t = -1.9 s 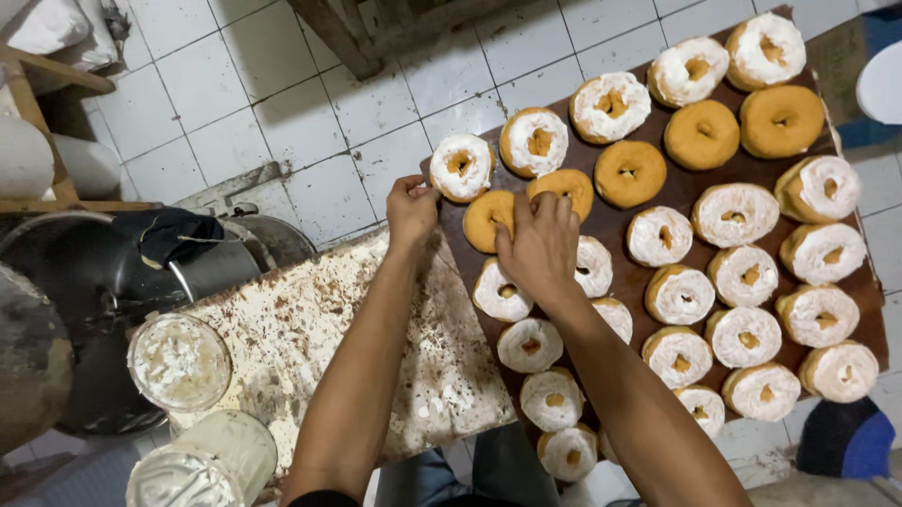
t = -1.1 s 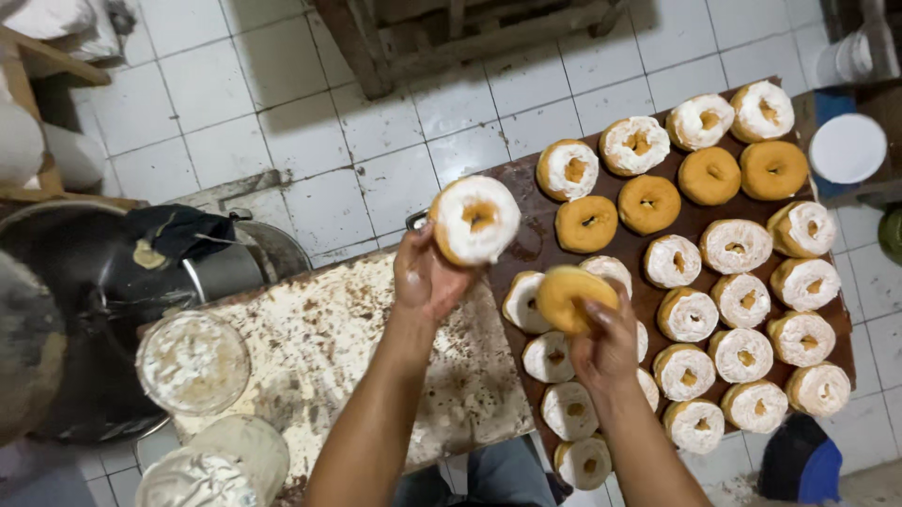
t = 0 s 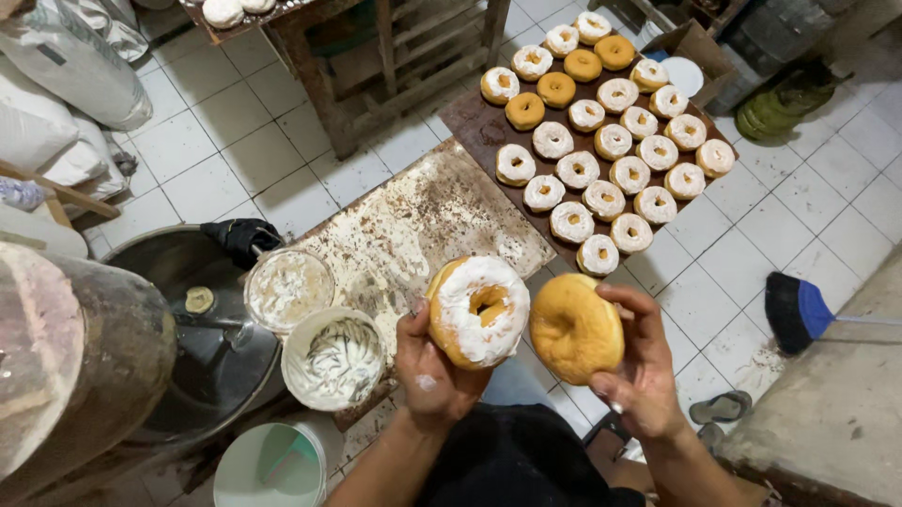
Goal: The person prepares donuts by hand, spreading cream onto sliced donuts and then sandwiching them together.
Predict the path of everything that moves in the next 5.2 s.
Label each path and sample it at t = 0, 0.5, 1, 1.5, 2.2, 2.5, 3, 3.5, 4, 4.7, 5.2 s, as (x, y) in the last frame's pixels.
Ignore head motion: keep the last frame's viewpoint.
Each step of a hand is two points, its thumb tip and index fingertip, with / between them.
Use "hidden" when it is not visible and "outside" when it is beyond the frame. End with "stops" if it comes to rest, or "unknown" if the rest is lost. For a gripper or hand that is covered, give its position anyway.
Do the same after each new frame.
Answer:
cream-topped donut: (478, 311) (513, 259) (587, 182) (596, 146) (569, 236) (500, 335) (448, 415) (515, 250) (564, 162) (570, 167) (536, 327)
golden ring donut: (575, 328) (622, 269) (632, 167) (638, 150) (608, 236) (547, 321) (511, 385) (564, 249) (611, 148) (618, 174) (584, 363)
left hand: (419, 302)/(474, 267) (501, 264)/(484, 222) (590, 175)/(570, 153) (591, 142)/(576, 127) (569, 254)/(553, 204) (497, 357)/(486, 291) (471, 463)/(445, 394) (512, 266)/(498, 217) (561, 168)/(546, 142) (564, 176)/(554, 149) (528, 342)/(525, 295)
right hand: (589, 380)/(604, 292) (653, 297)/(643, 231) (624, 209)/(642, 141) (635, 188)/(646, 127) (609, 285)/(602, 201) (562, 387)/(552, 269) (522, 406)/(484, 331) (571, 293)/(566, 223) (621, 184)/(620, 133) (621, 209)/(629, 159) (588, 401)/(602, 343)

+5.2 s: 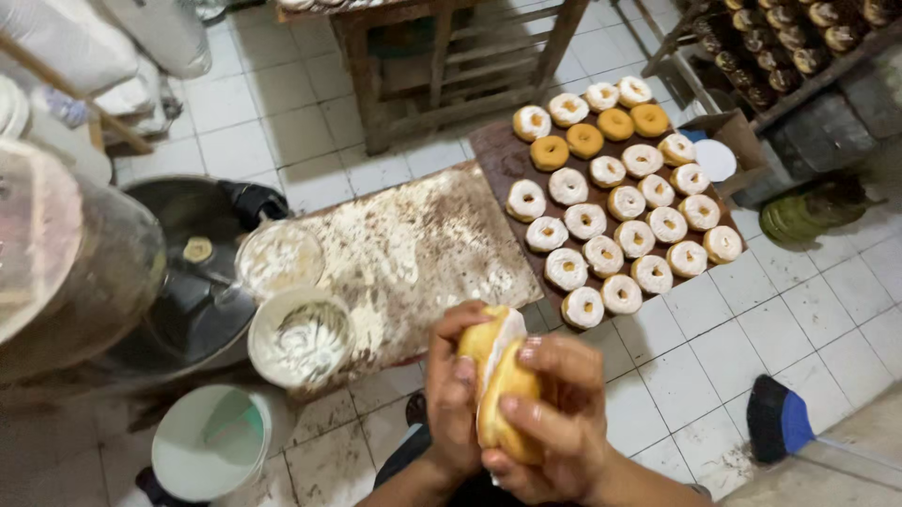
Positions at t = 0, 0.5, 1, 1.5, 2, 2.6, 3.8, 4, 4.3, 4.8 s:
cream-topped donut: (486, 358) (416, 446) (563, 317) (630, 257) (580, 264) (453, 280) (479, 219) (471, 205) (488, 143) (511, 150)
golden ring donut: (513, 401) (470, 445) (618, 363) (664, 277) (610, 271) (494, 308) (516, 177) (510, 174) (521, 182) (521, 182)
left hand: (473, 370)/(485, 325) (411, 457)/(421, 399) (568, 327)/(556, 290) (631, 268)/(619, 240) (576, 285)/(568, 251) (450, 290)/(456, 263) (440, 204)/(468, 207) (435, 191)/(452, 201) (472, 132)/(480, 139) (490, 141)/(482, 146)
right hand: (507, 439)/(533, 387) (459, 488)/(474, 423) (635, 391)/(634, 334) (691, 291)/(687, 251) (619, 274)/(619, 243) (491, 314)/(504, 280) (504, 152)/(504, 166) (497, 158)/(501, 167) (547, 156)/(535, 141) (575, 184)/(578, 171)

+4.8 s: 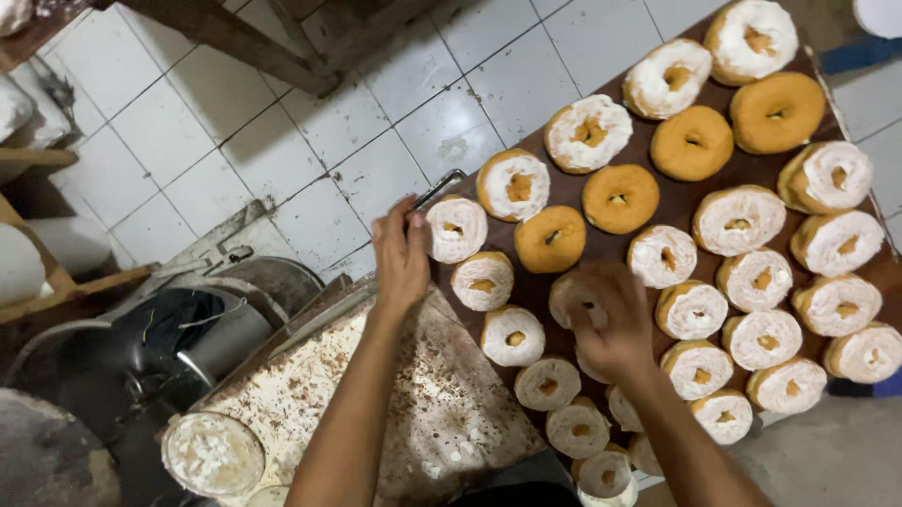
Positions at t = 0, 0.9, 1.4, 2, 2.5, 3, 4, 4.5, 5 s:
cream-topped donut: (455, 228) (436, 250) stops
cream-topped donut: (513, 184) (475, 191) outside outside outside outside outside outside outside
golden ring donut: (550, 238) (534, 248) outside outside outside outside outside outside outside
left hand: (414, 217)/(411, 201) (430, 190)/(441, 165) outside/(293, 497) outside outside outside outside outside outside
right hand: (572, 301)/(579, 269) (539, 253)/(565, 233) outside/(493, 444) outside outside outside outside outside outside

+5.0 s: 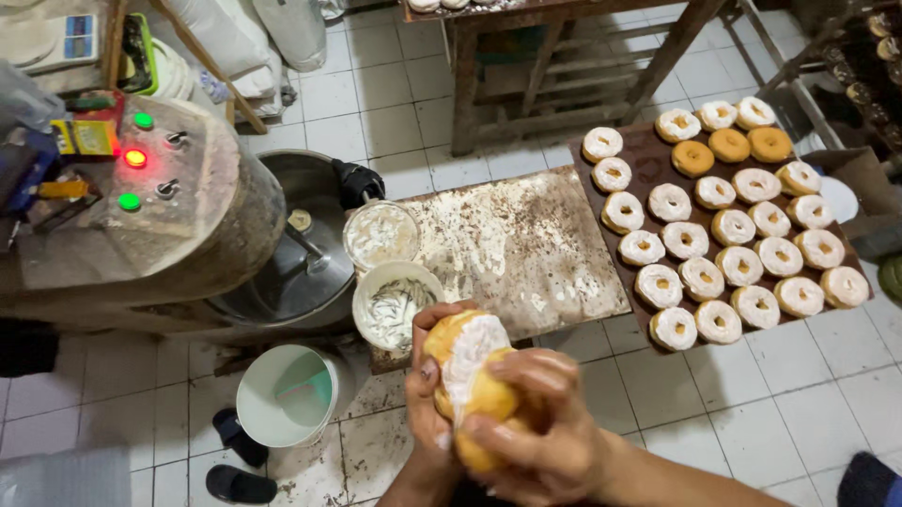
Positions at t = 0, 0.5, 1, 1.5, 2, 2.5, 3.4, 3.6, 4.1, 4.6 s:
cream-topped donut: (465, 358) (505, 301) (563, 229) (653, 172) (625, 162) (510, 246) (483, 324) (497, 326) (520, 339) (547, 314)
golden ring donut: (496, 415) (554, 329) (612, 220) (663, 148) (661, 155) (559, 179) (518, 280) (561, 312) (588, 349) (600, 333)
left hand: (430, 362)/(454, 315) (506, 306)/(492, 263) (571, 240)/(552, 197) (667, 202)/(653, 149) (616, 158)/(620, 136) (497, 236)/(515, 208) (498, 357)/(471, 300) (520, 365)/(499, 307) (542, 364)/(521, 303) (566, 335)/(537, 287)
right hand: (481, 457)/(479, 411) (563, 374)/(563, 312) (634, 245)/(633, 200) (691, 175)/(677, 146) (667, 186)/(675, 146) (557, 235)/(561, 182) (543, 350)/(542, 287) (574, 353)/(573, 283) (587, 384)/(592, 311) (601, 364)/(605, 303)

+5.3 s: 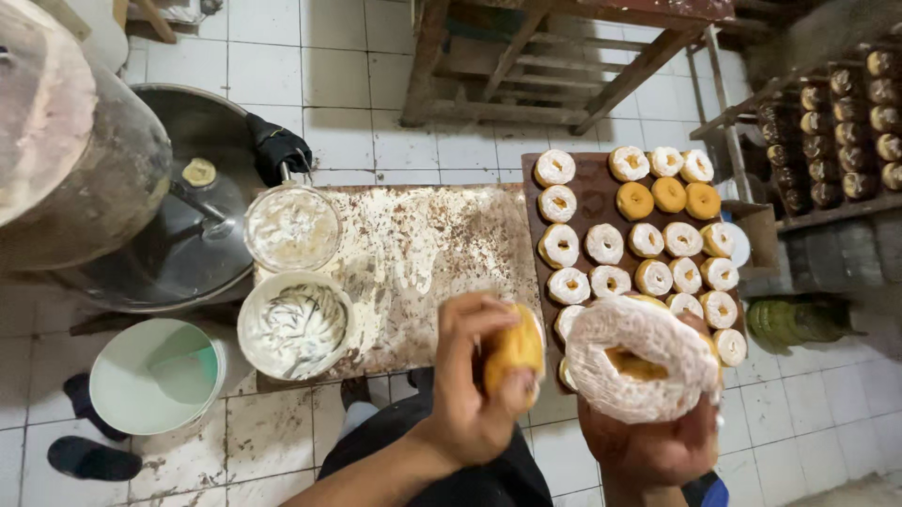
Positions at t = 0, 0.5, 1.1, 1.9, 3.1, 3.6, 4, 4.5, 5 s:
cream-topped donut: (512, 355) (605, 253) (566, 279) (403, 428) (622, 241) (519, 265) (539, 224) (600, 181) (585, 185)
golden ring donut: (641, 361) (617, 287) (583, 305) (423, 463) (616, 276) (600, 217) (588, 210) (595, 220) (595, 220)
left hand: (520, 366)/(511, 318) (577, 254)/(585, 229) (541, 292)/(549, 257) (390, 427)/(424, 373) (618, 270)/(618, 242) (498, 232)/(518, 243) (527, 191)/(522, 202) (604, 164)/(583, 179) (590, 164)/(583, 169)
right hand: (669, 378)/(649, 318) (629, 327)/(653, 282) (574, 347)/(608, 302) outside/(403, 488) (637, 281)/(614, 259) (618, 194)/(601, 203) (583, 195)/(578, 203) (657, 274)/(649, 254) (637, 223)/(650, 211)

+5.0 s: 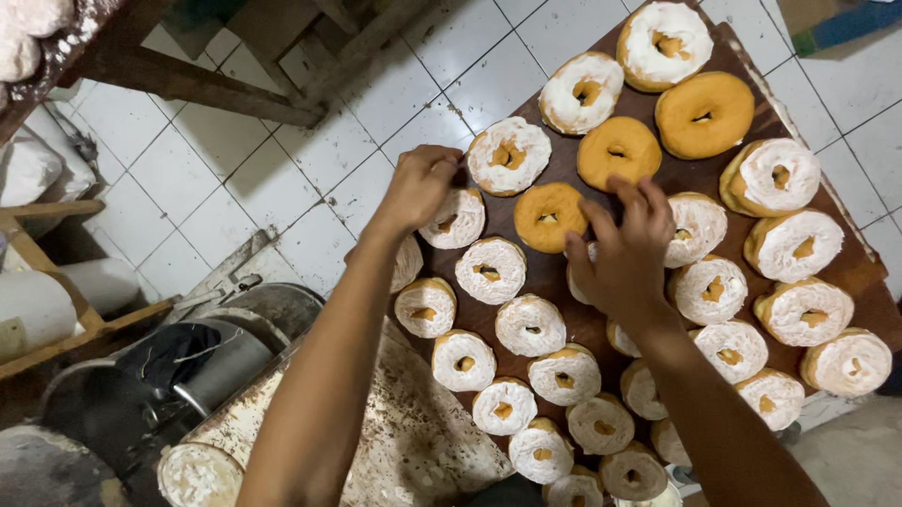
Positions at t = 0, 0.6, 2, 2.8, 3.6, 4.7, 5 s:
cream-topped donut: (507, 155) (533, 151) outside hidden hidden hidden hidden
golden ring donut: (550, 217) (549, 222) outside hidden hidden hidden outside
left hand: (449, 159)/(458, 155) (496, 157)/(493, 138) outside outside unknown
right hand: (570, 235)/(584, 203) (558, 226)/(579, 205) outside unknown

